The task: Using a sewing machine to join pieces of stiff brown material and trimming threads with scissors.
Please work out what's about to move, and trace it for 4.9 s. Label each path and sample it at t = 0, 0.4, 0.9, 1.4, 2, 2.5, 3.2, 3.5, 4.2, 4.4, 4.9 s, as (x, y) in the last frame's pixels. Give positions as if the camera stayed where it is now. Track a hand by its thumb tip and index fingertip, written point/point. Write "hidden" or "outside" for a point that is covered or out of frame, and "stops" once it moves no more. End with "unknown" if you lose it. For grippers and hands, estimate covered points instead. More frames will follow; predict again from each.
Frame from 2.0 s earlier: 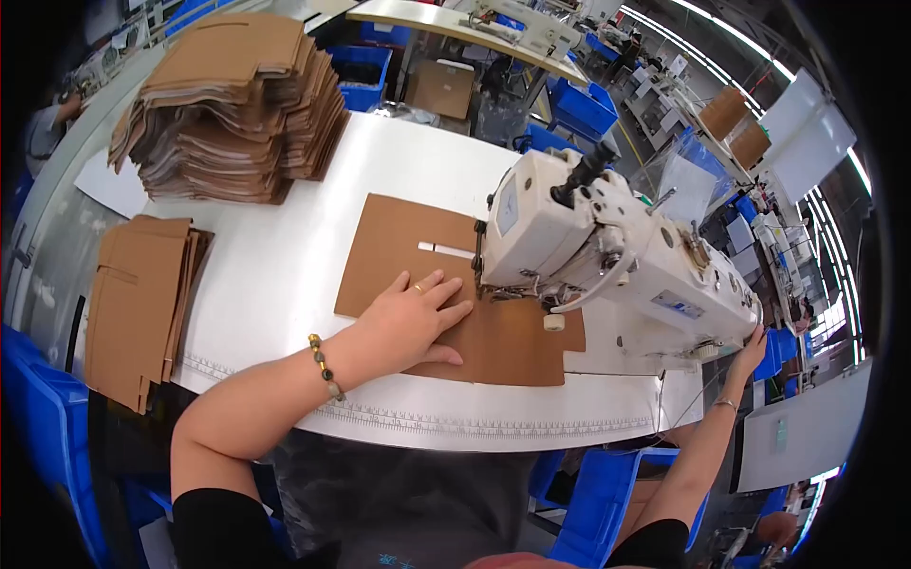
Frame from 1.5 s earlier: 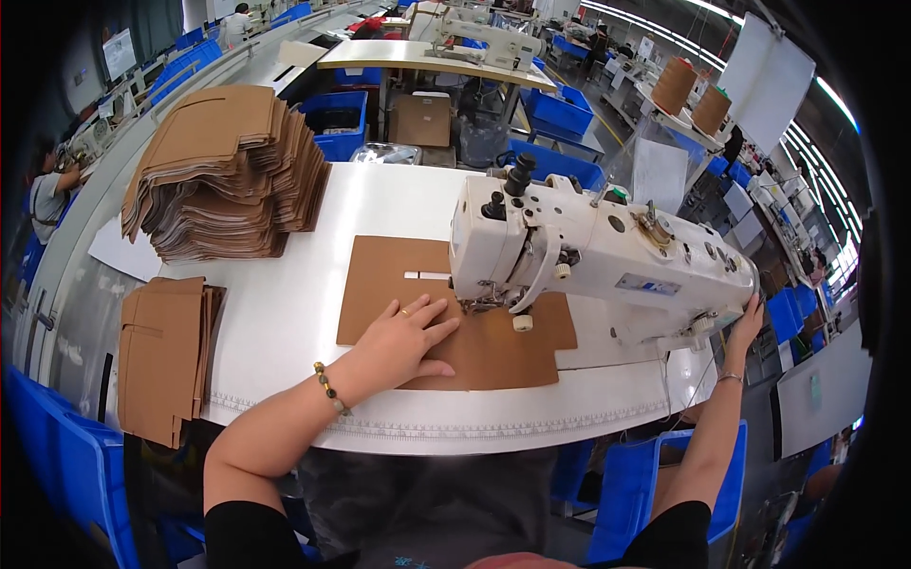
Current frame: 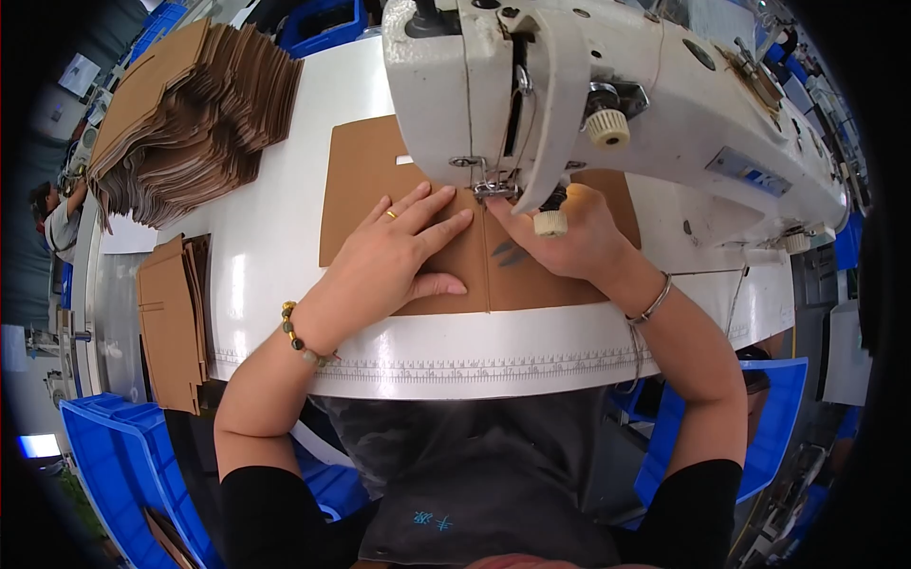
brown slotted panel: (481, 213) (482, 217) (481, 214) (482, 216) (482, 213) (480, 210) (481, 214) (481, 206) (480, 206) (476, 207) (390, 318)
red-handled thread snips: (518, 250) (537, 260) (536, 233) (536, 229) (536, 226) (535, 225) (538, 241) (539, 238) (543, 243) (544, 245) (495, 269)
left hand: (461, 292)/(467, 212) (460, 291)/(463, 215) (460, 288)/(463, 215) (460, 290)/(468, 214) (463, 288)/(469, 210) (464, 283)/(465, 209) (469, 300)/(474, 223) (471, 295)/(476, 217) (473, 293)/(473, 223) (460, 296)/(461, 222) (368, 410)/(361, 356)
right hand: (511, 217)/(492, 210) (533, 257)/(523, 221) (513, 250)/(551, 228) (517, 255)/(532, 210) (519, 242)/(538, 219) (532, 239)/(543, 220) (549, 228)/(541, 220) (552, 225)/(543, 214) (519, 244)/(501, 222) (514, 247)/(489, 226) (498, 286)/(499, 262)

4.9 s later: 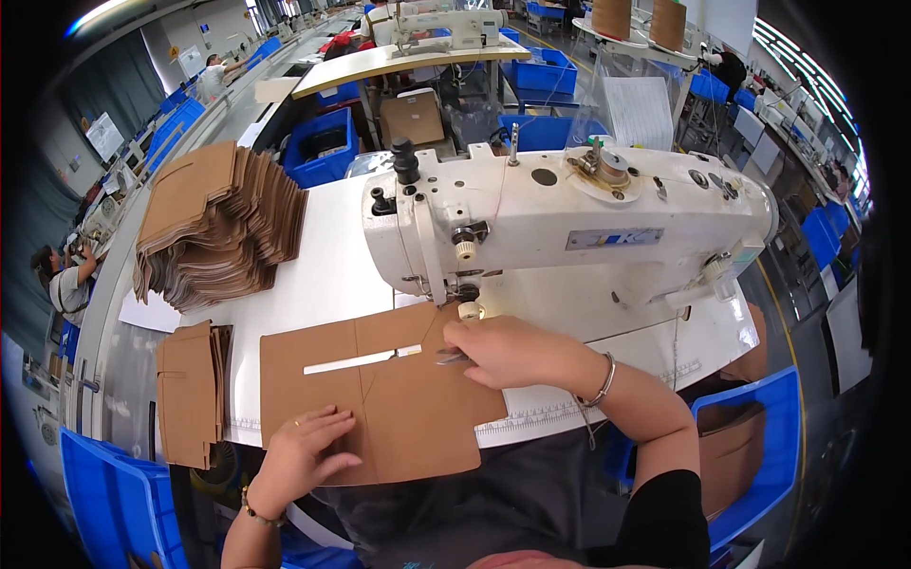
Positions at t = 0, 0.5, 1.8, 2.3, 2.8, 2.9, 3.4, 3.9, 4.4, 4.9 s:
brown slotted panel: (377, 395) (383, 394) (389, 385) (387, 389) (392, 387) (392, 388) (395, 386) (391, 387) (407, 373) (394, 376)
red-handled thread snips: (455, 356) (439, 370) (442, 360) (426, 369) (395, 382) (397, 384) (398, 385) (407, 361) (423, 343) (420, 344)
left hand: (360, 470)/(355, 426) (397, 381)/(381, 377) (365, 371)/(361, 360) (364, 373)/(356, 372) (362, 378)/(360, 366) (364, 381)/(363, 368) (368, 383)/(365, 375) (278, 483)/(272, 477) (286, 471)/(279, 465) (309, 423)/(307, 430)
right hand: (459, 368)/(459, 350) (452, 387)/(436, 367) (445, 381)/(440, 351) (429, 386)/(424, 366) (400, 393)/(397, 380) (400, 392)/(399, 382) (400, 391)/(399, 383) (406, 366)/(406, 356) (422, 351)/(421, 345) (420, 354)/(421, 347)

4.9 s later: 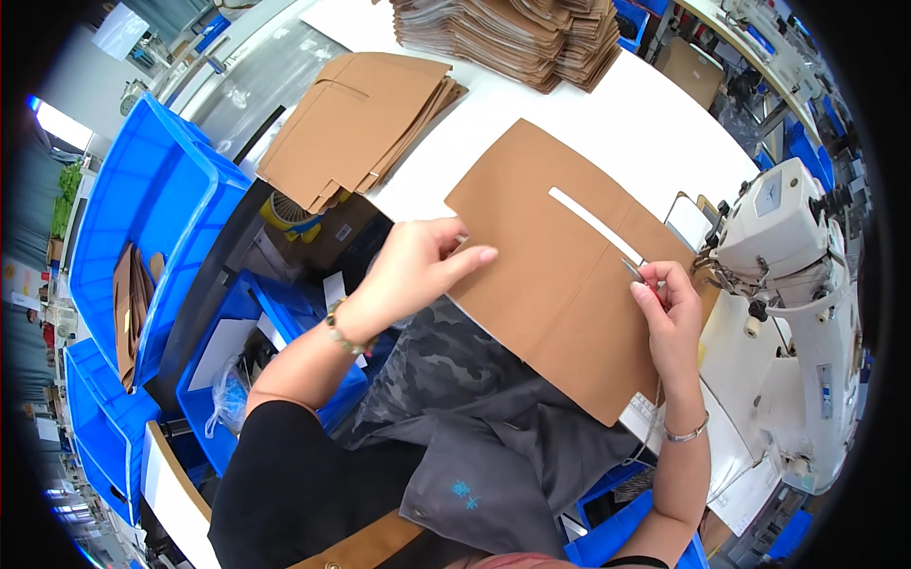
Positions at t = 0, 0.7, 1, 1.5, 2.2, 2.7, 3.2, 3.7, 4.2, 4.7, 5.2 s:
brown slotted panel: (572, 270) (315, 94) (355, 118) stops
brown slotted panel: outside outside outside outside outside outside (609, 138) (604, 221) (660, 273) (677, 269) (668, 259)
red-handled thread snips: (643, 279) (642, 272) (637, 272) (627, 295) (617, 295) (613, 297) (598, 325) (647, 338) (698, 396) (719, 415) hidden
left hand: (484, 251)/(466, 252) (226, 93)/(219, 94) (311, 40)/(294, 25) outside outside outside (576, 255)/(579, 245) (538, 301)/(573, 229) (603, 349)/(644, 291) (623, 348)/(658, 291) (630, 350)/(666, 294)
right hand: (635, 286)/(640, 281) (633, 279)/(641, 268) (624, 281)/(636, 266) (608, 296)/(626, 283) (607, 301)/(621, 284) (606, 298)/(619, 288) (623, 302)/(634, 285) (664, 333)/(674, 307) (707, 380)/(717, 357) (734, 393)/(741, 381) unknown

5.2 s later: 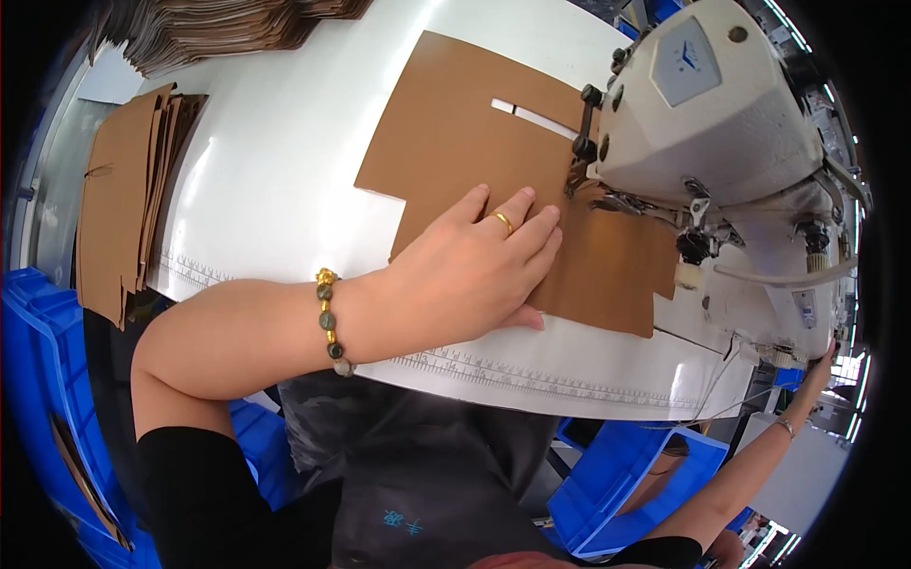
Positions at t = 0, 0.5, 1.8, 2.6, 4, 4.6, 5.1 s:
brown slotted panel: (534, 185) (533, 188) (528, 187) (543, 197) stops
red-handled thread snips: hidden hidden (798, 408) (574, 273) (584, 249) stops
right hand: (831, 339)/(815, 351) (822, 352)/(804, 348) (810, 384)/(813, 369) (578, 254)/(581, 230) (575, 249)/(584, 211) (582, 254)/(602, 241) (580, 244)/(607, 235)

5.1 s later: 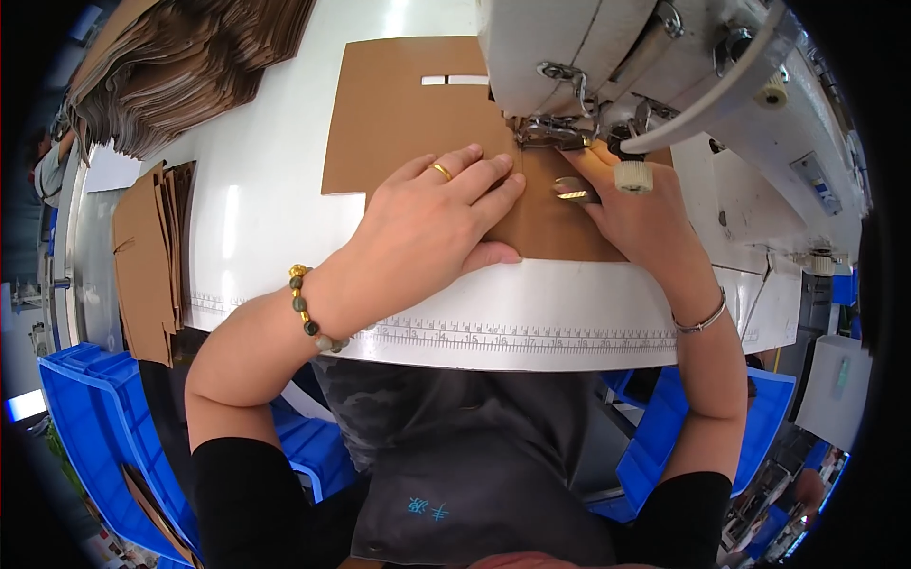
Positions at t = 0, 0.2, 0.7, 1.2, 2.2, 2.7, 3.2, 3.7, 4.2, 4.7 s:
brown slotted panel: (507, 154) (508, 154) (510, 147) (509, 140) (405, 248) (404, 248) (408, 242) (396, 242) stops
red-handled thread snips: (575, 191) (575, 189) (575, 183) (584, 193) (490, 247) (432, 245) (426, 253) (438, 219) (450, 204) (447, 208)
right hand: (565, 191)/(591, 173) (566, 189)/(593, 172) (566, 185)/(591, 165) (573, 182)/(564, 147) (493, 262)/(505, 229) (433, 268)/(447, 242) (432, 265)/(448, 252) (443, 228)/(456, 221) (455, 213)/(472, 213) (453, 217)/(469, 216)

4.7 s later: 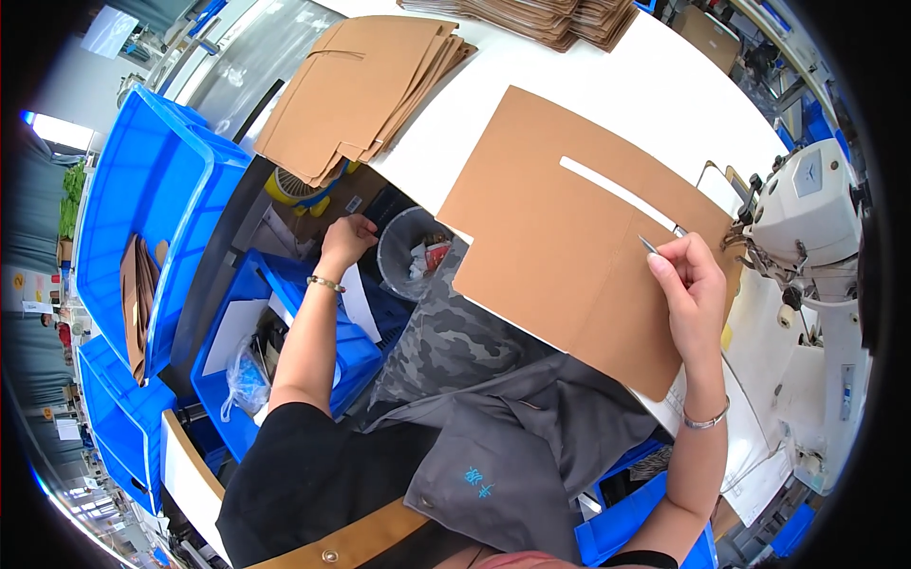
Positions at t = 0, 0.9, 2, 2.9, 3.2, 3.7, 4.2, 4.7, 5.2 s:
brown slotted panel: (584, 239) (584, 239) (297, 78) (396, 72) stops
brown slotted panel: hidden hidden hidden outside outside (647, 144) (620, 234) (641, 210) (711, 283)
red-handled thread snips: (653, 250) (653, 250) (659, 251) (635, 263) (628, 262) (618, 294) (689, 322) (687, 367) (683, 407)
left hand: (374, 240)/(370, 232) (388, 231)/(375, 249) (210, 78)/(196, 85) outside outside (586, 243)/(596, 231) (567, 254)/(598, 197) (575, 275)/(604, 199) (636, 280)/(682, 235)
right hand: (654, 259)/(662, 266) (653, 259)/(662, 265) (649, 254)/(663, 253) (619, 266)/(643, 257) (616, 266)/(637, 255) (648, 278)/(661, 262) (695, 340)/(706, 314) (715, 305)/(721, 267) (702, 417)/(729, 379)

